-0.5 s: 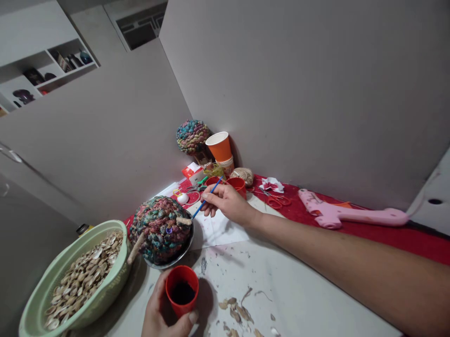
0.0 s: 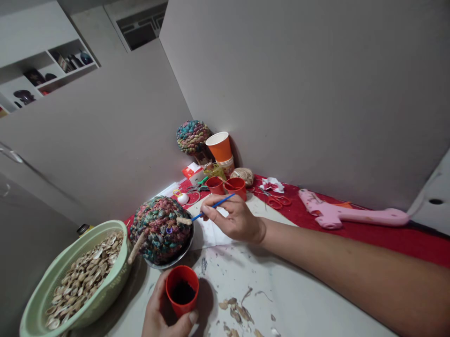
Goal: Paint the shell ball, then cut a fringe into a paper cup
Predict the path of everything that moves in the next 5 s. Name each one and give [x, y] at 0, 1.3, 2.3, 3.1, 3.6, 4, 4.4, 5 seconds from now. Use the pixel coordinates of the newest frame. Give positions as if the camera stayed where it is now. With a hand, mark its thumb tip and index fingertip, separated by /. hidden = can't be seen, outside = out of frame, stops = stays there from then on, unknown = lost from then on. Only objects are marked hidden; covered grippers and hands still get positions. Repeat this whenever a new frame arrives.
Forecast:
red plastic cup of dark paint: [182, 289] [183, 291] [183, 296] [230, 292] [234, 312] [113, 308] [84, 206] [129, 207]
blue paintbrush: [213, 206] [215, 261] [187, 283] [261, 286] [280, 295] [180, 206] [56, 168] hidden
left hand: [192, 308]/[176, 273] [193, 314]/[182, 272] [194, 322]/[183, 277] [248, 326]/[223, 269] outside/[222, 262] outside/[135, 257] [90, 204]/[81, 185] [131, 199]/[129, 199]
right hand: [203, 208]/[206, 217] [199, 263]/[192, 270] [180, 286]/[174, 290] [243, 326]/[210, 232] outside/[169, 292] unknown

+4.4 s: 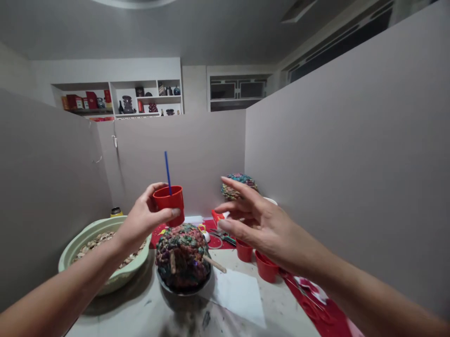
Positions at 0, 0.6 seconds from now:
red plastic cup of dark paint: [169, 205] [160, 210]
left hand: [179, 209]/[169, 188] [165, 205]/[163, 204]
right hand: [218, 218]/[220, 180] [228, 221]/[226, 203]

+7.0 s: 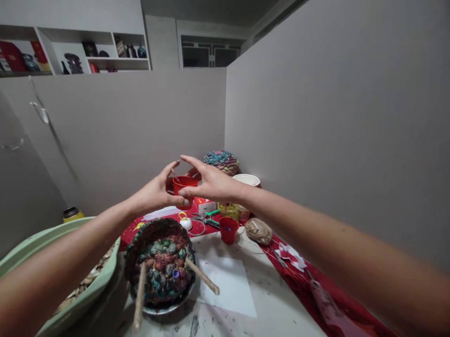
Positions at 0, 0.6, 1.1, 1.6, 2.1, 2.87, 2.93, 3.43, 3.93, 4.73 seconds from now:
red plastic cup with thin stick: [185, 190] [145, 193] [139, 200] [138, 211] [138, 213] stops
left hand: [193, 202]/[179, 163] [148, 186]/[144, 180] [145, 195]/[142, 192] [140, 206]/[138, 202] [143, 207]/[141, 203] unknown
right hand: [181, 193]/[180, 157] [187, 202]/[184, 174] [198, 211]/[191, 186] [206, 214]/[199, 192] [204, 222]/[195, 200] [203, 226]/[193, 206] [204, 227]/[193, 207] [203, 231]/[192, 211] [210, 217]/[199, 198] [238, 234]/[216, 211]

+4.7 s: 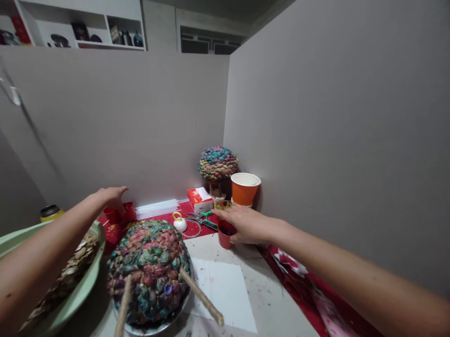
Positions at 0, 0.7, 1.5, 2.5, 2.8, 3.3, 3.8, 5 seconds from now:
red plastic cup: [226, 234] [148, 195] [94, 192] [98, 212] [100, 210] [101, 211] stops
left hand: [127, 203]/[127, 195] [160, 205]/[154, 158] [107, 186]/[107, 180] [106, 209]/[104, 207] [106, 213]/[104, 210] [106, 214]/[103, 211] [105, 215]/[103, 212] [102, 218]/[100, 215]
right hand: [236, 238]/[212, 212] [163, 193]/[157, 161] [165, 197]/[160, 167] [192, 218]/[184, 195] [196, 221]/[186, 197] [194, 226]/[185, 203] [195, 233]/[184, 210] [198, 242]/[185, 220]

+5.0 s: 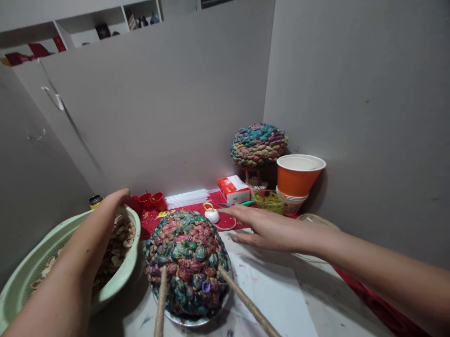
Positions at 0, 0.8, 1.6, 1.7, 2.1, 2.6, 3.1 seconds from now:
red plastic cup with thin stick: [158, 201] [158, 201] [160, 208] [160, 208] [158, 210] [159, 212] [156, 209]
left hand: [135, 206]/[133, 204] [153, 204]/[151, 201] [160, 200]/[157, 196] [161, 199]/[158, 196] [158, 200]/[155, 196] [162, 202]/[158, 197] [156, 201]/[153, 197]
right hand: [234, 236]/[216, 211] [242, 244]/[223, 219] [244, 257]/[224, 235] [244, 259]/[222, 235] [242, 260]/[220, 238] [245, 263]/[222, 240] [250, 267]/[226, 241]

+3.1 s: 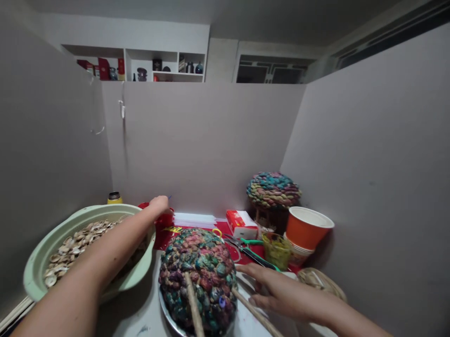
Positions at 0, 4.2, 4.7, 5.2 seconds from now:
beige printed paper cup: hidden hidden [324, 213] outside
right hand: [257, 302]/[234, 269] [300, 217]/[301, 210] [323, 202]/[328, 200] outside

